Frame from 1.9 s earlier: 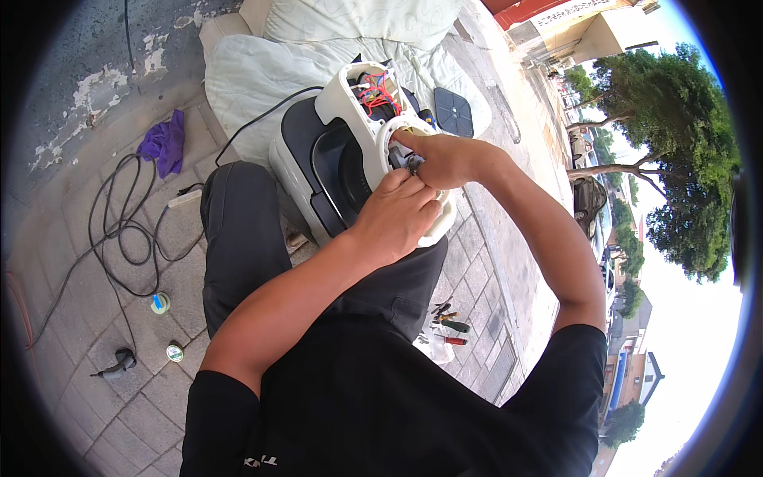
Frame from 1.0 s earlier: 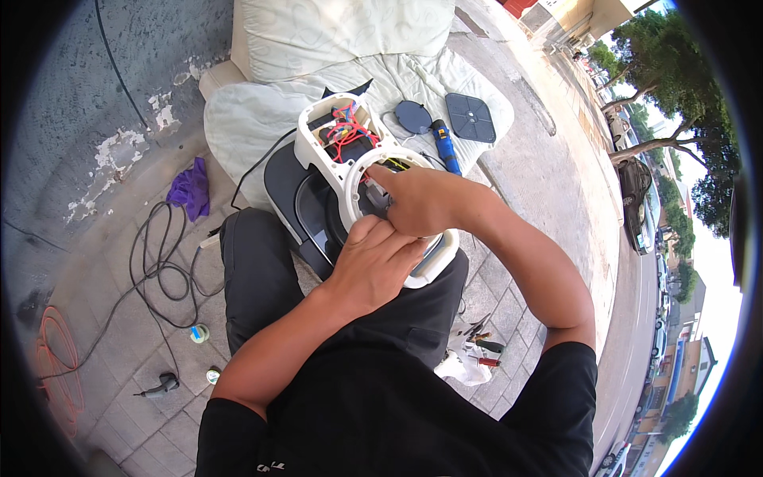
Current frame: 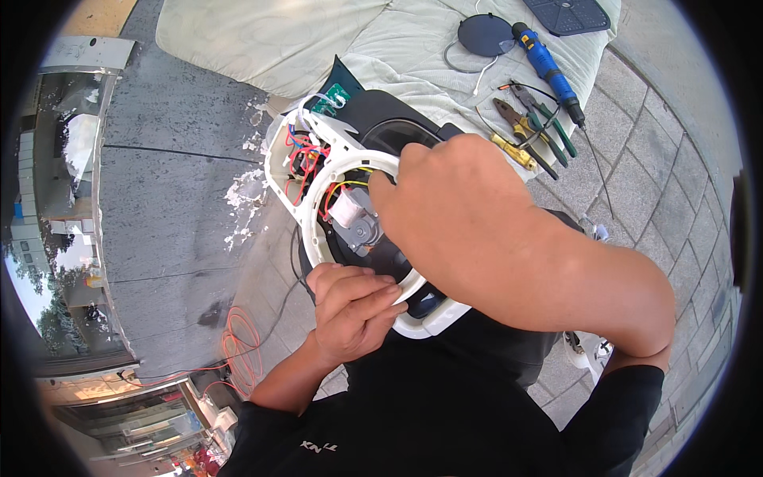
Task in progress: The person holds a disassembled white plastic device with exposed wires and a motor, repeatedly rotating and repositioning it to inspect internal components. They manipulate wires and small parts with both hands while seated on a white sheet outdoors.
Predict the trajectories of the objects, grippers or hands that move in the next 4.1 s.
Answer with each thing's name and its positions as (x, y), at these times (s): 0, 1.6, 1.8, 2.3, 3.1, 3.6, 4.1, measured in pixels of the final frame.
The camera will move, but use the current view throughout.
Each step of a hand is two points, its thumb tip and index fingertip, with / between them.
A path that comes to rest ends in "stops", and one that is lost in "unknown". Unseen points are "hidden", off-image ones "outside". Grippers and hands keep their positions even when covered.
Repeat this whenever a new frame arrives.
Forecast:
disassembled white and black appliance: (358, 203) (386, 190) (371, 197) (358, 215) (352, 205) (356, 197) (355, 194)
left hand: (402, 305)/(396, 291) (323, 197)/(312, 187) (318, 190)/(310, 179) (285, 210)/(283, 200) (318, 236)/(322, 233) (342, 230)/(340, 231) (336, 241)/(342, 235)
right hand: (457, 236)/(421, 204) (443, 253)/(413, 193) (445, 245)/(410, 193) (454, 227)/(414, 187) (450, 189)/(435, 158) (370, 126)/(386, 133) (387, 122)/(398, 135)

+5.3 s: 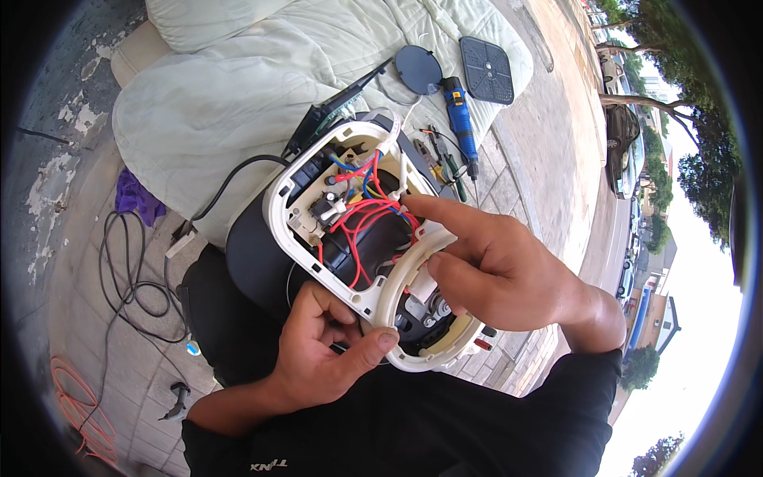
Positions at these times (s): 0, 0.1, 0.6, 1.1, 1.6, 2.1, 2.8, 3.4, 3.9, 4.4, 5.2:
disassembled white and black appliance: (364, 244) (364, 243) (364, 248) (367, 245) (363, 242) (375, 241) (364, 255) (348, 253) (359, 254) (369, 253) (349, 248)
left hand: (389, 340)/(351, 312) (388, 343)/(350, 313) (390, 346)/(350, 316) (393, 342)/(354, 315) (397, 345)/(358, 313) (387, 338)/(349, 305) (315, 333)/(298, 296) (328, 337)/(311, 302) (314, 333)/(301, 293) (333, 299)/(335, 271) (366, 317)/(352, 300)
right hand: (450, 267)/(420, 207) (451, 267)/(416, 209) (472, 240)/(430, 211) (460, 262)/(422, 202) (456, 203)/(446, 199) (438, 202)/(420, 195) (433, 215)/(388, 197) (434, 222)/(392, 202) (428, 219)/(386, 199) (423, 201)/(388, 197) (415, 169)/(367, 141)

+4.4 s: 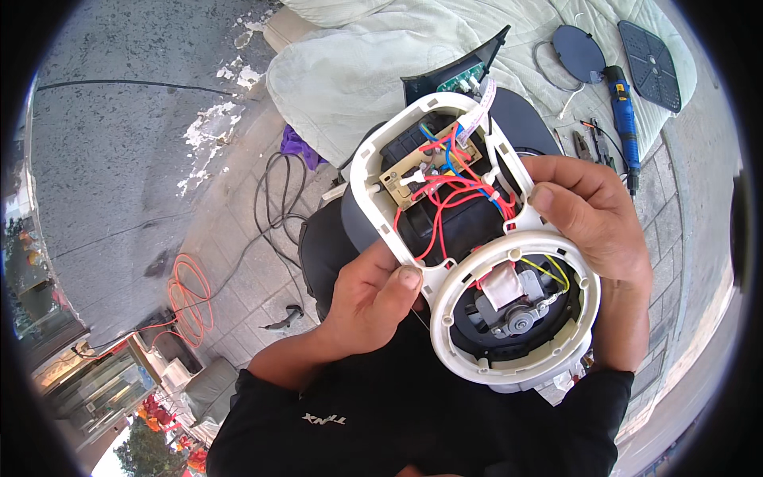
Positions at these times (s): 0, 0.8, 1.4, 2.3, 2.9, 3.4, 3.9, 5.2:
disassembled white and black appliance: (471, 233) (459, 223) (459, 222) (489, 258) (480, 255) (486, 254) (503, 263) (487, 275)
left hand: (416, 265)/(440, 243) (448, 297)/(451, 278) (445, 297)/(449, 278) (392, 244)/(420, 233) (383, 240)/(406, 228) (324, 199)/(343, 189) (381, 252)/(376, 232) (361, 290)/(381, 245)
right hand: (539, 191)/(509, 180) (535, 153)/(500, 118) (532, 151)/(499, 116) (582, 214)/(557, 191) (578, 258)/(559, 226) (576, 273)/(566, 231) (577, 294)/(561, 239) (558, 273)/(545, 246)

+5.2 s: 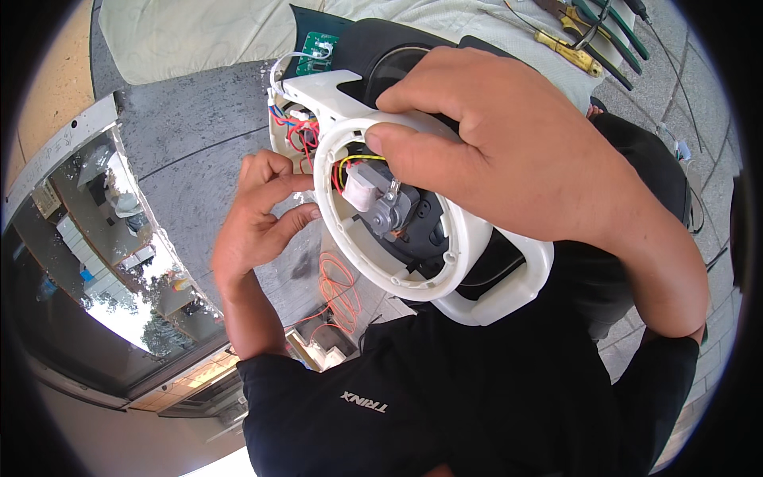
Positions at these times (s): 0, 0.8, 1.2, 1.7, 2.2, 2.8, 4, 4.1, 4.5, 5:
disassembled white and black appliance: (399, 179) (424, 175) (421, 145) (426, 143) (427, 155) (419, 141) (407, 168) (410, 167) (395, 172) (403, 171)
left hand: (319, 217)/(316, 183) (292, 120)/(291, 93) (290, 105)/(280, 80) (294, 116)/(285, 78) (305, 114)/(299, 66) (295, 116)/(274, 62) (329, 193)/(330, 177) (333, 194)/(331, 179) (327, 195)/(313, 174) (339, 200)/(346, 163)
right hand: (411, 147)/(427, 125) (381, 95)/(403, 95) (332, 61)/(352, 50) (347, 60)/(392, 53) (371, 64)/(408, 50) (334, 55)/(374, 50) (386, 84)/(405, 72) (384, 88)/(405, 77) (390, 107)/(418, 112) (398, 114)/(423, 118)

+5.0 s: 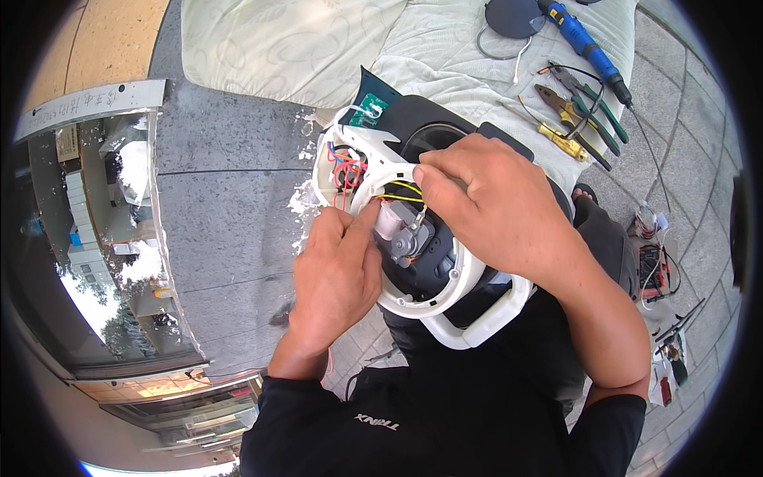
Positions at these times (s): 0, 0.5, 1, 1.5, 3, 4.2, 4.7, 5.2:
disassembled white and black appliance: (423, 221) (418, 224) (425, 227) (431, 231) (428, 215) (434, 207) (440, 222) (440, 222)
black-framed eyeglasses: (582, 105) (582, 105) (582, 105) (582, 105) (582, 105) (578, 104) (576, 85) (317, 255)
left hand: (363, 238)/(377, 209) (365, 236)/(378, 205) (370, 237)/(376, 199) (364, 237)/(372, 194) (364, 235)/(375, 229) (372, 267)/(395, 276) (350, 242)/(368, 238) (259, 300)/(243, 272)
right hand: (434, 173)/(446, 182) (433, 173)/(443, 177) (428, 164)/(433, 163) (423, 166)/(428, 168) (439, 151)/(443, 156) (577, 56)/(576, 57) (581, 50)/(581, 49) (274, 109)/(302, 93)

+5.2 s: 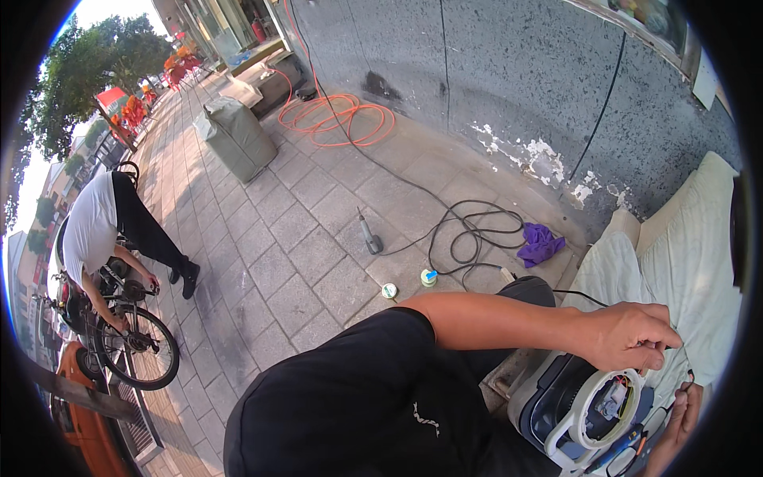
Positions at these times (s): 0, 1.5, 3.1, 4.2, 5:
black-framed eyeglasses: (650, 423) (526, 270) hidden hidden hidden
left hand: (651, 367)/(666, 350) (509, 201)/(507, 194) (657, 358)/(688, 352) (588, 241)/(591, 243) (592, 245)/(594, 249)
right hand: (687, 395)/(683, 394) (618, 313)/(618, 321) unknown

